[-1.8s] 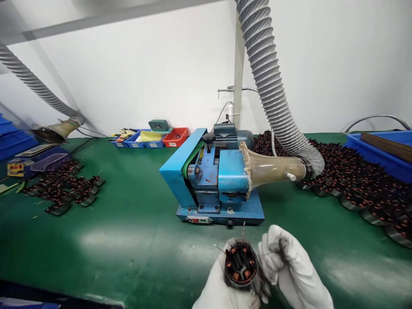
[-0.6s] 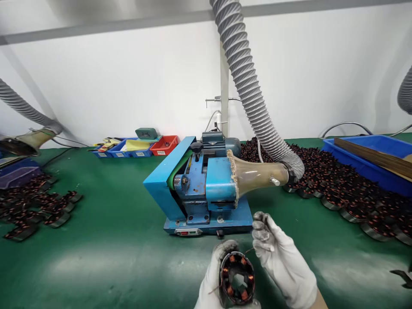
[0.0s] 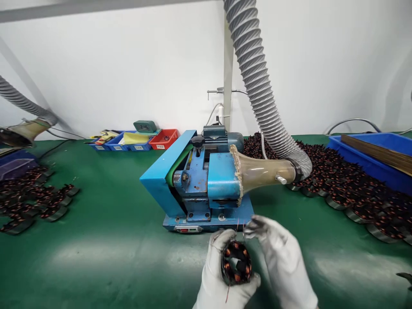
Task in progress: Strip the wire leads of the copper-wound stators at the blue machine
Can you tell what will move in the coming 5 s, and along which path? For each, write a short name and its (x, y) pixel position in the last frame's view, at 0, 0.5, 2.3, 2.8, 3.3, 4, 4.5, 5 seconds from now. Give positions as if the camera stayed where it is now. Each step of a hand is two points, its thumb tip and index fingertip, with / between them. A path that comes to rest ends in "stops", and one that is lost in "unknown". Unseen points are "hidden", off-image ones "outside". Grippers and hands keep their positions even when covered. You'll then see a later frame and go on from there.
copper-wound stator: (236, 263) (224, 219) hidden hidden hidden hidden hidden hidden
copper-wound stator: hidden hidden (284, 200) (231, 263) (228, 214) (231, 263) (228, 273) (232, 275)
left hand: (249, 270)/(233, 234) (228, 220)/(221, 208) unknown
right hand: (259, 230)/(253, 216) (221, 214)/(223, 207) (280, 202)/(280, 204) (237, 279)/(234, 254) (218, 216)/(226, 226) unknown

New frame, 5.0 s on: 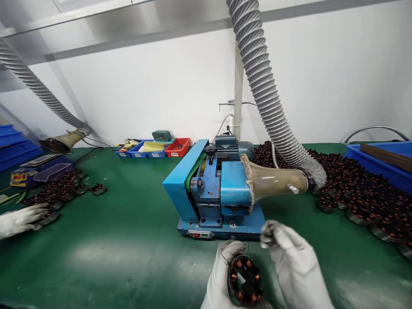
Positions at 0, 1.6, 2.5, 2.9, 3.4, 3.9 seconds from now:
copper-wound stator: (245, 281) (245, 287) (247, 291) (246, 286) (251, 304) (250, 304)
left hand: (257, 295)/(243, 247) (238, 294)/(248, 260) (232, 270)/(247, 269) (247, 286)/(245, 263) (235, 272)/(244, 272) outside/(250, 267)
right hand: (275, 233)/(271, 226) (249, 268)/(250, 267) (257, 272)/(254, 282) (250, 266)/(247, 273) (295, 249)/(293, 273) (291, 239)/(286, 237)

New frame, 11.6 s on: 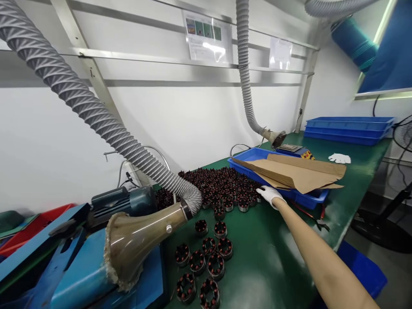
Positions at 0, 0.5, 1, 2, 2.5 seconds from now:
right hand: (258, 190)/(259, 187) (251, 198)/(252, 194) (248, 249)/(245, 233) (258, 286)/(253, 272) (210, 230)/(208, 223)

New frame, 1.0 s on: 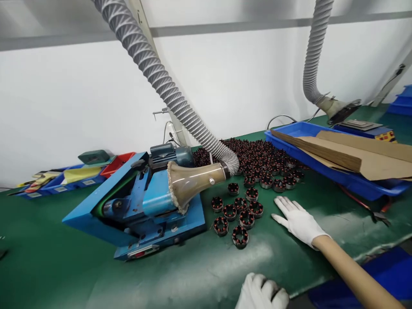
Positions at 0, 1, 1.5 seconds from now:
left hand: (288, 308)/(284, 292) (283, 282)/(277, 257) (250, 215)/(238, 201)
right hand: (276, 215)/(275, 202) (291, 242)/(285, 231) (242, 191)/(240, 185)

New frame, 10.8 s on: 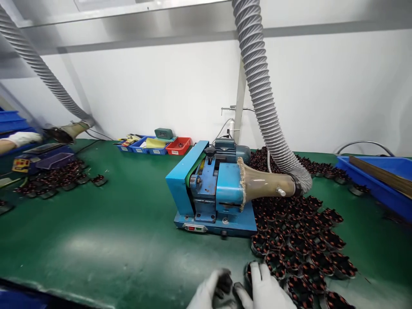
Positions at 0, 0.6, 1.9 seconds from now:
copper-wound stator: (223, 285) (218, 266) hidden
left hand: (225, 299)/(225, 266) (226, 302)/(230, 252) unknown
right hand: (245, 280)/(246, 267) (234, 278)/(225, 258) (259, 226)/(255, 231)

